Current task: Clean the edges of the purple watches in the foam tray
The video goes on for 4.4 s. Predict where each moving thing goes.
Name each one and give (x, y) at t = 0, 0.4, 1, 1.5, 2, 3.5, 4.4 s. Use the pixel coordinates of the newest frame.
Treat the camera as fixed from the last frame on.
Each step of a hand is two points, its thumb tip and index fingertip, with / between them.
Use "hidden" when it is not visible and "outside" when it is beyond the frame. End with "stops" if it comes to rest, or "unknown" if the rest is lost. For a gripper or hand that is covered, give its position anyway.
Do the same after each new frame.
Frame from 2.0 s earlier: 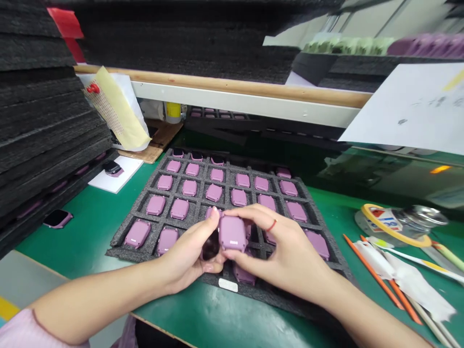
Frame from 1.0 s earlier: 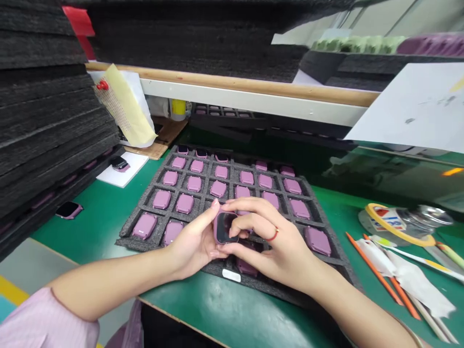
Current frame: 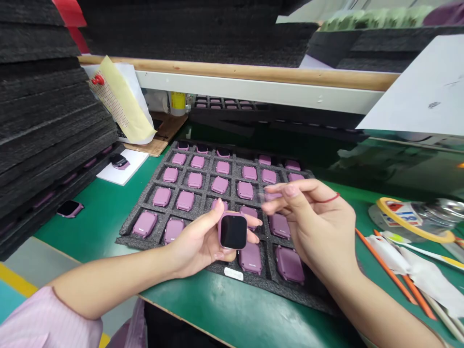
purple smartwatch body: (233, 231) (233, 233) (233, 229) (230, 235) (239, 207) hidden hidden
bunch of three purple smartwatch bodies: (202, 149) (202, 149) (202, 149) (202, 149) (202, 149) (195, 143) (201, 166)
left hand: (229, 196)/(259, 224) (231, 197)/(258, 226) (232, 200)/(246, 230) (230, 194)/(242, 225) (227, 196)/(234, 227) (261, 238)/(240, 252) (222, 199)/(228, 219)
right hand: (281, 184)/(277, 193) (269, 205)/(269, 207) (226, 258)/(224, 227) (224, 252)/(231, 216) (236, 210)/(233, 188) (189, 140)/(189, 135) (189, 178)/(186, 148)

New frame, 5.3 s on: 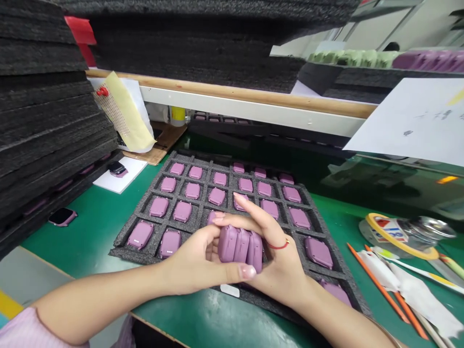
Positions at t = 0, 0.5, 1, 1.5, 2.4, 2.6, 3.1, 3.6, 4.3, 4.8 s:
bunch of three purple smartwatch bodies: (240, 247) (232, 253) (237, 248) (237, 244) (233, 245) (233, 245) (236, 252) (238, 256) (230, 257) (234, 257)
small white wipe: (379, 270) (379, 270) (379, 270) (379, 270) (376, 259) (375, 258) (419, 246) (440, 224) (232, 264) (237, 254)
left hand: (258, 265)/(249, 246) (258, 283)/(251, 239) (254, 290)/(249, 213) (261, 284)/(247, 231) (258, 267)/(242, 231) (260, 270)/(242, 234) (258, 279)/(247, 241) (257, 286)/(241, 247) (257, 289)/(234, 251) (255, 290)/(234, 251)
right hand: (219, 255)/(239, 194) (256, 256)/(243, 190) (216, 275)/(235, 188) (215, 259)/(237, 187) (331, 245)/(336, 210) (373, 252)/(373, 249) (409, 244)/(413, 240) (440, 219)/(455, 233) (241, 263)/(233, 263) (239, 256)/(232, 257)

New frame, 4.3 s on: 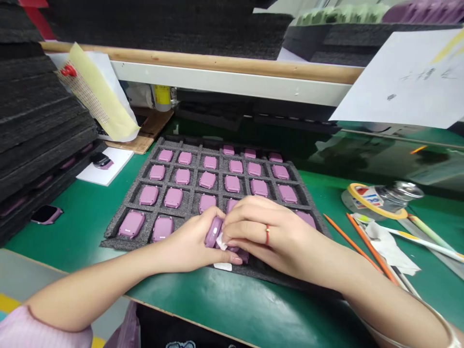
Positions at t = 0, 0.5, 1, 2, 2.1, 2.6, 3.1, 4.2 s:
small white wipe: (222, 242) (225, 231) (223, 246) (228, 231) (218, 254) (223, 245) (228, 235) (349, 243)
larger white cloth: (392, 248) (392, 248) (392, 248) (392, 248) (392, 248) (392, 248) (392, 248) (387, 230)
right hand: (230, 239)/(222, 240) (228, 233)/(222, 235) (231, 235)/(223, 243) (231, 234)/(223, 235) (229, 234)/(222, 237) (230, 231)/(224, 235) (230, 232)/(221, 233) (378, 217)/(392, 233)

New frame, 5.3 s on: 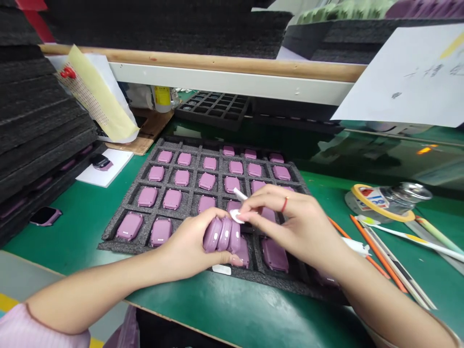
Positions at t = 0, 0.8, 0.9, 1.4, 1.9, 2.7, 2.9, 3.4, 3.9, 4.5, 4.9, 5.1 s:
bunch of three purple smartwatch bodies: (223, 235) (226, 235) (227, 240) (236, 241) (232, 245) (226, 248) (226, 249) (221, 238) (220, 240) (221, 242) (214, 245) (219, 247)
larger white cloth: (237, 213) (262, 194) stops
left hand: (244, 263)/(231, 226) (240, 240)/(231, 202) (243, 246)/(227, 191) (245, 243)/(244, 237) (250, 254)/(247, 244) (246, 274)/(255, 237) (245, 275)/(259, 239) (243, 265)/(234, 212) (236, 255)/(232, 204) (233, 257)/(247, 207) (247, 276)/(234, 233) (250, 282)/(241, 239)
right hand: (243, 207)/(242, 213) (212, 246)/(212, 184) (211, 247)/(215, 186) (210, 252)/(230, 180) (209, 252)/(224, 186) (211, 280)/(204, 213) (212, 282)/(205, 214) (213, 256)/(224, 214) (216, 247)/(219, 223) (227, 257)/(240, 235) (243, 249)/(225, 244) (247, 250)/(234, 263)

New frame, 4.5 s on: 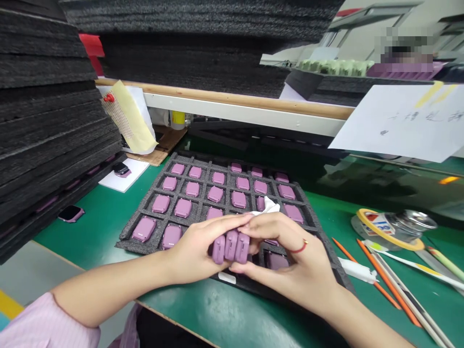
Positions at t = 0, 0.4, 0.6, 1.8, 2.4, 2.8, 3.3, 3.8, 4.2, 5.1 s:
orange plastic pry stick: (366, 274) (366, 274) (366, 274) (421, 243) outside (316, 235) (300, 233) (297, 228) stops
left hand: (240, 262)/(254, 217) (252, 279)/(242, 240) (255, 282)/(248, 245) (251, 262)/(249, 244) (251, 265)/(248, 247) (250, 269)/(245, 244) (249, 265)/(244, 241) stops
right hand: (235, 260)/(248, 239) (250, 251)/(236, 244) (254, 252)/(243, 261) (400, 221)/(399, 222) (390, 195)/(384, 203) (261, 240)/(262, 250) (253, 237)/(255, 245) (253, 234)/(256, 245) stops

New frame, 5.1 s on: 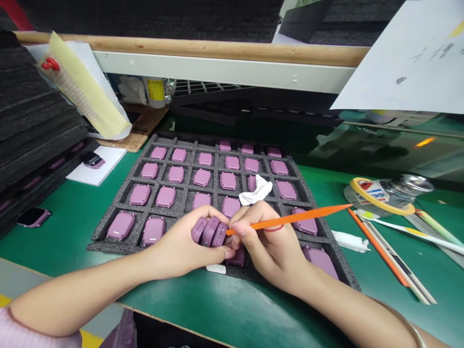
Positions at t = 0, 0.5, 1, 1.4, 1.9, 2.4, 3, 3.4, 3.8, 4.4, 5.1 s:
orange plastic pry stick: (290, 218) (285, 215) (284, 209) (283, 216) (285, 221) (298, 230) (287, 216) (283, 209) (288, 216) (299, 228) (284, 218)
left hand: (237, 254)/(227, 229) (236, 254)/(227, 230) (236, 255)/(226, 230) (236, 256)/(225, 230) (236, 256)/(226, 230) (237, 256)/(231, 229) (238, 252)/(228, 230) (239, 266)/(228, 236) stops
right hand: (234, 224)/(240, 236) (233, 221)/(239, 236) (233, 220)/(239, 232) (231, 222)/(238, 235) (234, 224)/(237, 235) (239, 228)/(246, 231) (233, 221)/(240, 227) (236, 217)/(245, 226) (234, 225)/(241, 237) (229, 237)/(237, 255) (229, 227)/(233, 242)

